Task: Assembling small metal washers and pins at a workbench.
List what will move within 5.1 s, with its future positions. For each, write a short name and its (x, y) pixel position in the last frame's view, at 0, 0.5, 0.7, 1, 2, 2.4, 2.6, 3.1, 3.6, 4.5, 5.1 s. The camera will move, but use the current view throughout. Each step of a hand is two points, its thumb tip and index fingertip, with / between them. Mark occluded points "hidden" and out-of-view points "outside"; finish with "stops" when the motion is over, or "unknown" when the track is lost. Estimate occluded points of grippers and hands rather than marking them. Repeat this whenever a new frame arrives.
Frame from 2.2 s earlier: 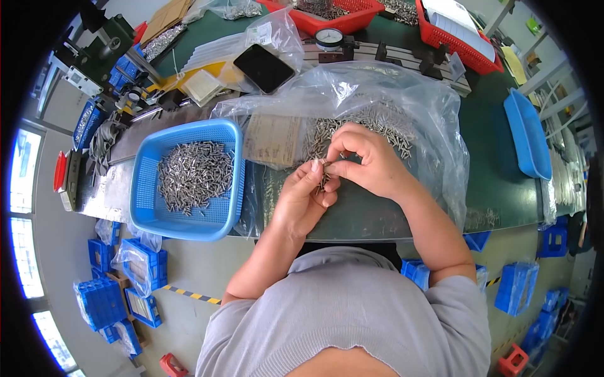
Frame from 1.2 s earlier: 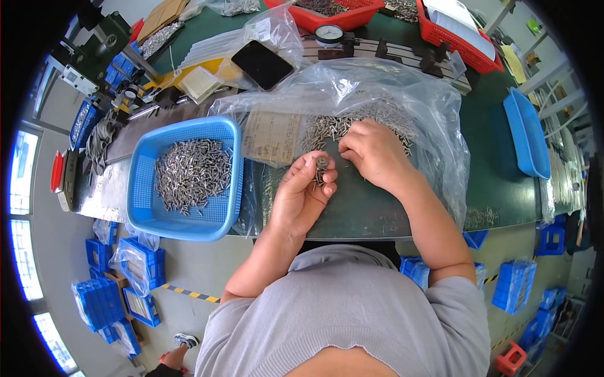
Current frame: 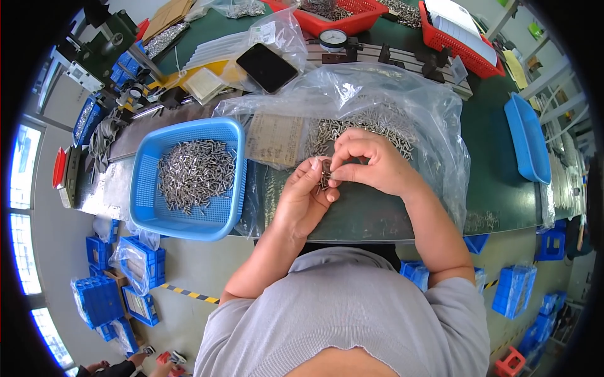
right hand: (340, 174)/(341, 167) (348, 155)/(353, 148) (349, 160)/(354, 153) (345, 153)/(349, 150) (336, 172)/(338, 163) (353, 145)/(355, 142) (365, 147)/(366, 140) (348, 157)/(351, 151) (343, 151)/(341, 150) (329, 170)/(330, 162) (357, 143)/(358, 139)

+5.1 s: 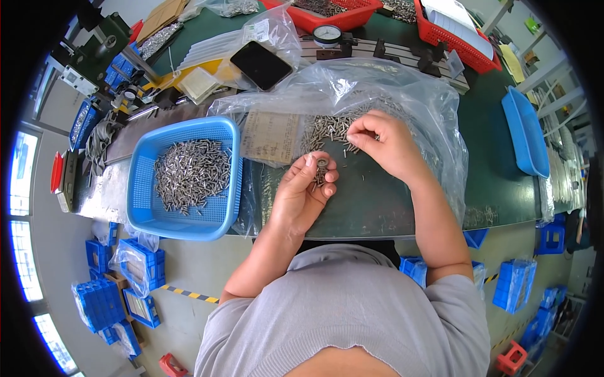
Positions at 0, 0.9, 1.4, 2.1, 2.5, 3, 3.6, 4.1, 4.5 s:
small metal pin: hidden hidden hidden hidden (342, 160) (340, 159) (332, 163) stops
right hand: (354, 139)/(355, 135) (330, 160)/(335, 161) (323, 170)/(329, 162) (361, 151)/(362, 145) (352, 156)/(355, 150) (348, 157)/(349, 152) (339, 162)/(342, 163) (331, 168)/(335, 164) (336, 167)/(337, 160)

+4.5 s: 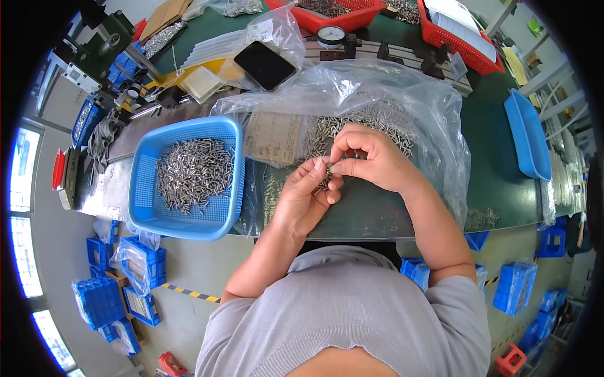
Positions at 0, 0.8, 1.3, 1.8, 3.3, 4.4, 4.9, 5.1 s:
handful of small metal pins: (324, 183) (320, 180) (324, 179) (322, 180) (320, 184) (202, 159) hidden hidden
small metal pin: hidden (339, 152) (331, 161) (328, 161) hidden hidden hidden hidden
left hand: (318, 159)/(332, 163) (313, 159)/(326, 158) (319, 161)/(327, 161) (316, 158)/(330, 163) (316, 162)/(326, 163) (175, 147)/(199, 140) (141, 162)/(151, 152) (244, 152)/(253, 143)
right hand: (338, 167)/(339, 161) (351, 155)/(350, 148) (339, 164)/(344, 164) (337, 166)/(339, 156) (331, 170)/(335, 163) (348, 148)/(351, 145) (351, 146)/(357, 144) (363, 140)/(365, 136)

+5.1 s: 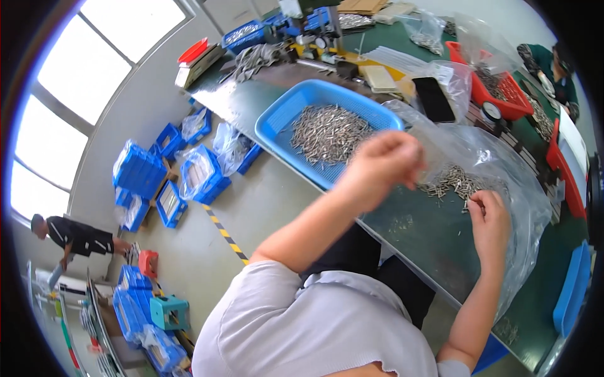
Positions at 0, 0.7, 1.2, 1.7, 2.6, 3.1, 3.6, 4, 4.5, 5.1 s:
left hand: (407, 145)/(413, 145) (429, 192)/(440, 197) (429, 195)/(437, 200) (429, 198)/(439, 201) (428, 195)/(438, 200) (425, 194)/(433, 195) (427, 197)/(434, 194) (427, 195)/(435, 199) stops
right hand: (474, 201)/(478, 199) (488, 205)/(488, 203) (507, 219)/(508, 223) (486, 204)/(485, 203) (467, 197)/(468, 198) (448, 210)/(453, 204) (449, 204)/(452, 202) (449, 203)/(446, 204) (443, 208)/(442, 207) (444, 213)/(449, 205)

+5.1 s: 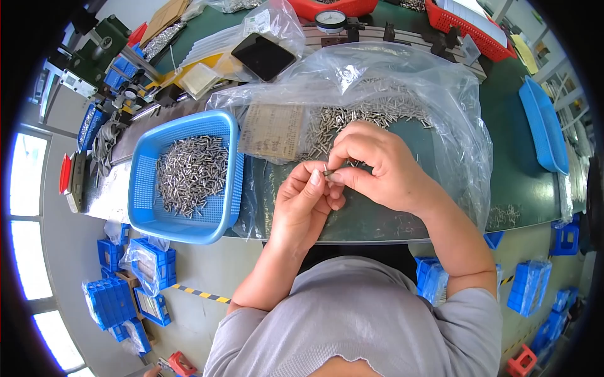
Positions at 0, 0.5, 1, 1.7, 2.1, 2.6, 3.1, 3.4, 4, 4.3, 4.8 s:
small round metal washer: (327, 175) (307, 166) (316, 172) (327, 174) (322, 176) (325, 178) (321, 169) (322, 168) (326, 173) (319, 175) (328, 180)
left hand: (310, 170)/(325, 167) (293, 164)/(309, 151) (302, 168)/(321, 158) (311, 169)/(324, 163) (305, 168)/(320, 163) (310, 169)/(328, 166) (308, 168)/(324, 155) (308, 167)/(323, 153) (311, 168)/(324, 164) (303, 167)/(318, 164) (313, 172)/(330, 168)
right hand: (341, 173)/(340, 163) (352, 153)/(351, 145) (352, 165)/(353, 157) (337, 163)/(341, 160) (334, 169)/(334, 163) (337, 176)/(333, 165) (352, 145)/(350, 139) (349, 155)/(349, 145) (335, 165)/(336, 160) (330, 176)/(323, 166) (337, 177)/(331, 165)

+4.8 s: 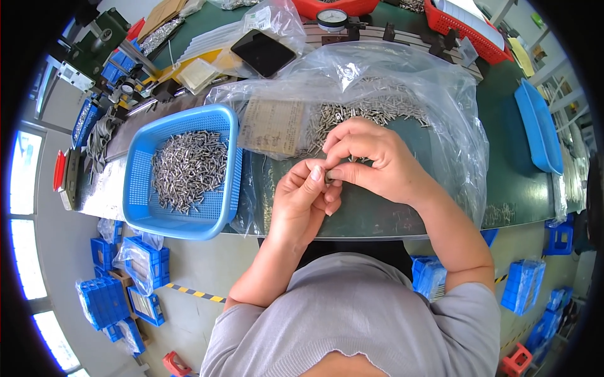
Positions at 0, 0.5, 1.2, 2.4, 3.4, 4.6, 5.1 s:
small round metal washer: (327, 176) (319, 164) (323, 167) (330, 169) (327, 169) (331, 172) (327, 174)
left hand: (312, 168)/(330, 165) (305, 164)/(318, 153) (309, 165)/(322, 157) (318, 168)/(328, 157) (314, 164)/(330, 158) (319, 166)/(328, 161) (317, 163)/(329, 167)
right hand: (336, 173)/(331, 161) (360, 156)/(357, 146) (354, 162)/(356, 159) (346, 158)/(347, 160) (355, 160)/(352, 152) (338, 168)/(339, 164) (335, 174)/(338, 163)

